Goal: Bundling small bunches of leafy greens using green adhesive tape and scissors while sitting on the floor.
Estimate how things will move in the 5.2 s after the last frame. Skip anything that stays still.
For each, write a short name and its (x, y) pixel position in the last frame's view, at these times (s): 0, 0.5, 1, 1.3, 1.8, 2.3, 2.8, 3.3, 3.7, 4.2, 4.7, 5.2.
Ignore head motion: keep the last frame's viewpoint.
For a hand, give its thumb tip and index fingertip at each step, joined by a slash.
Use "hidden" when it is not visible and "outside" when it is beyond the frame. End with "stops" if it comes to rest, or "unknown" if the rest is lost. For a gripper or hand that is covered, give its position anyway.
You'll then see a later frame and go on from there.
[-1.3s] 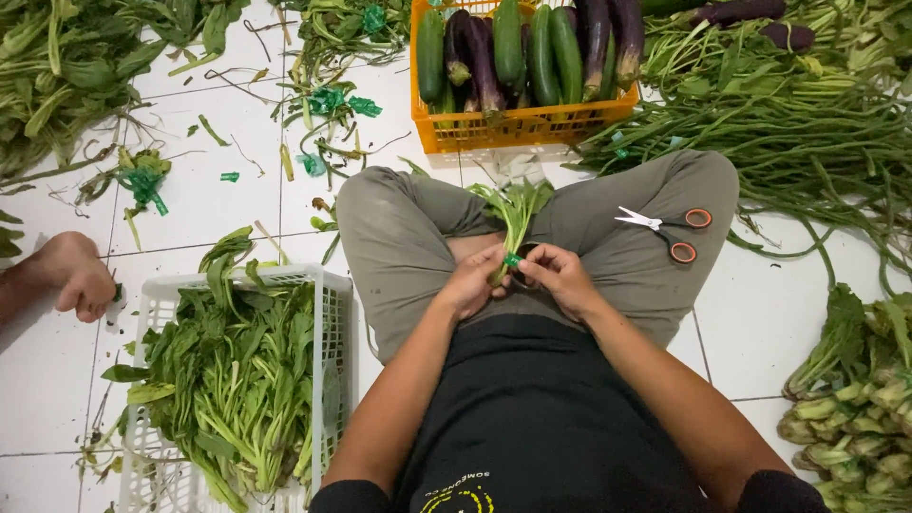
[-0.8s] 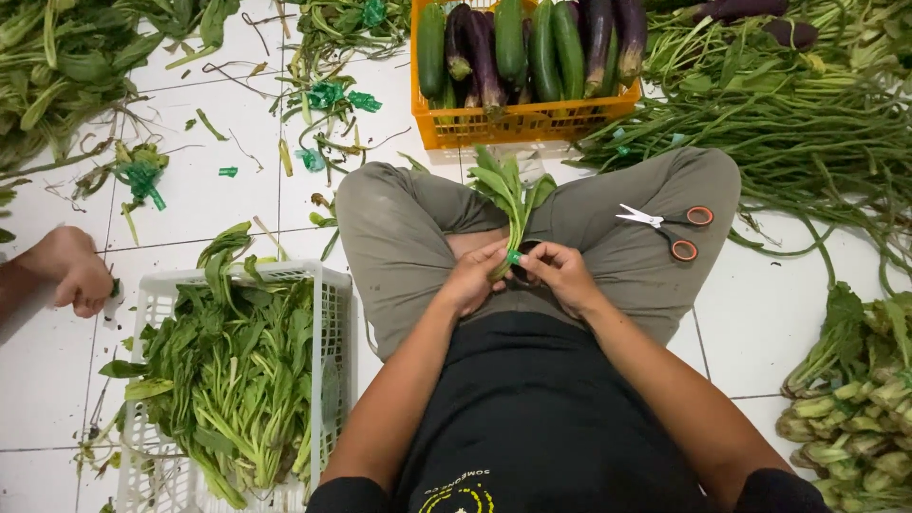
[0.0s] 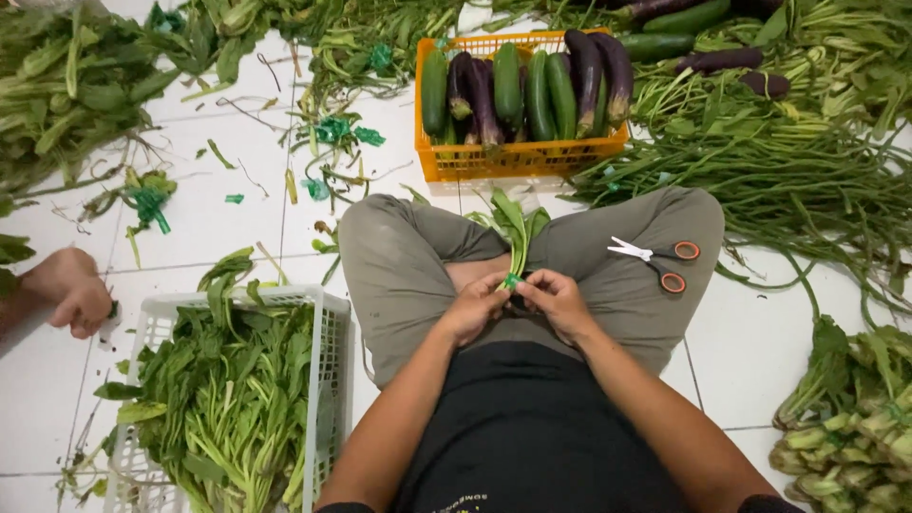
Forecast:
left hand: (507, 294)/(512, 275) (499, 283)/(508, 273) (508, 293)/(517, 274) (509, 293)/(516, 274) (504, 288)/(511, 271) (504, 284)/(508, 271) (499, 279)/(505, 275) stops

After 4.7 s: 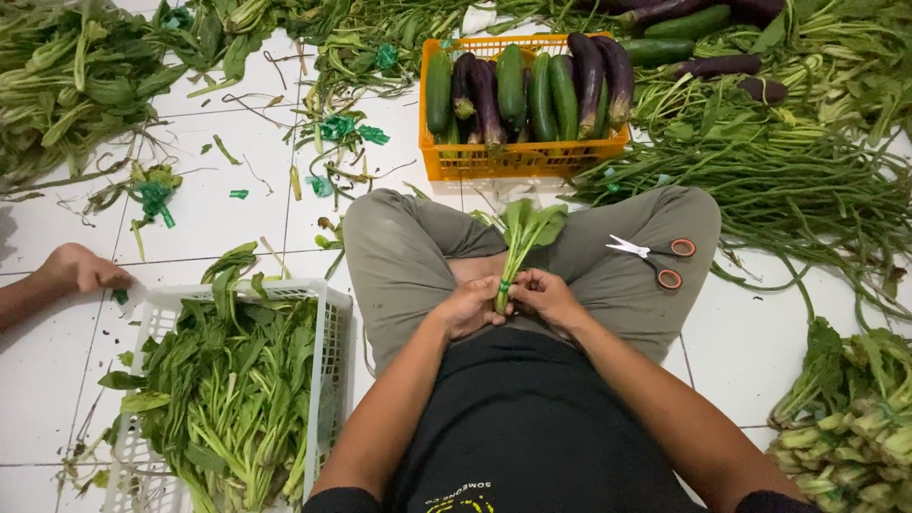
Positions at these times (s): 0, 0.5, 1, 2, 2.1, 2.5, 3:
small bunch of leafy greens with green tape: (519, 248) (530, 250) (533, 250) (513, 234) (517, 234) (638, 164) (819, 323)
left hand: (498, 276)/(509, 284) (498, 273)/(501, 283) (512, 281)/(515, 282) (484, 277)/(490, 283) (488, 280)/(492, 282) (475, 253)/(482, 232) (457, 246)/(471, 233)
right hand: (502, 289)/(512, 287) (507, 287)/(514, 284) (513, 285)/(520, 281) (498, 281)/(503, 271) (499, 278)/(508, 271) (614, 224)/(617, 213) (770, 332)/(789, 341)

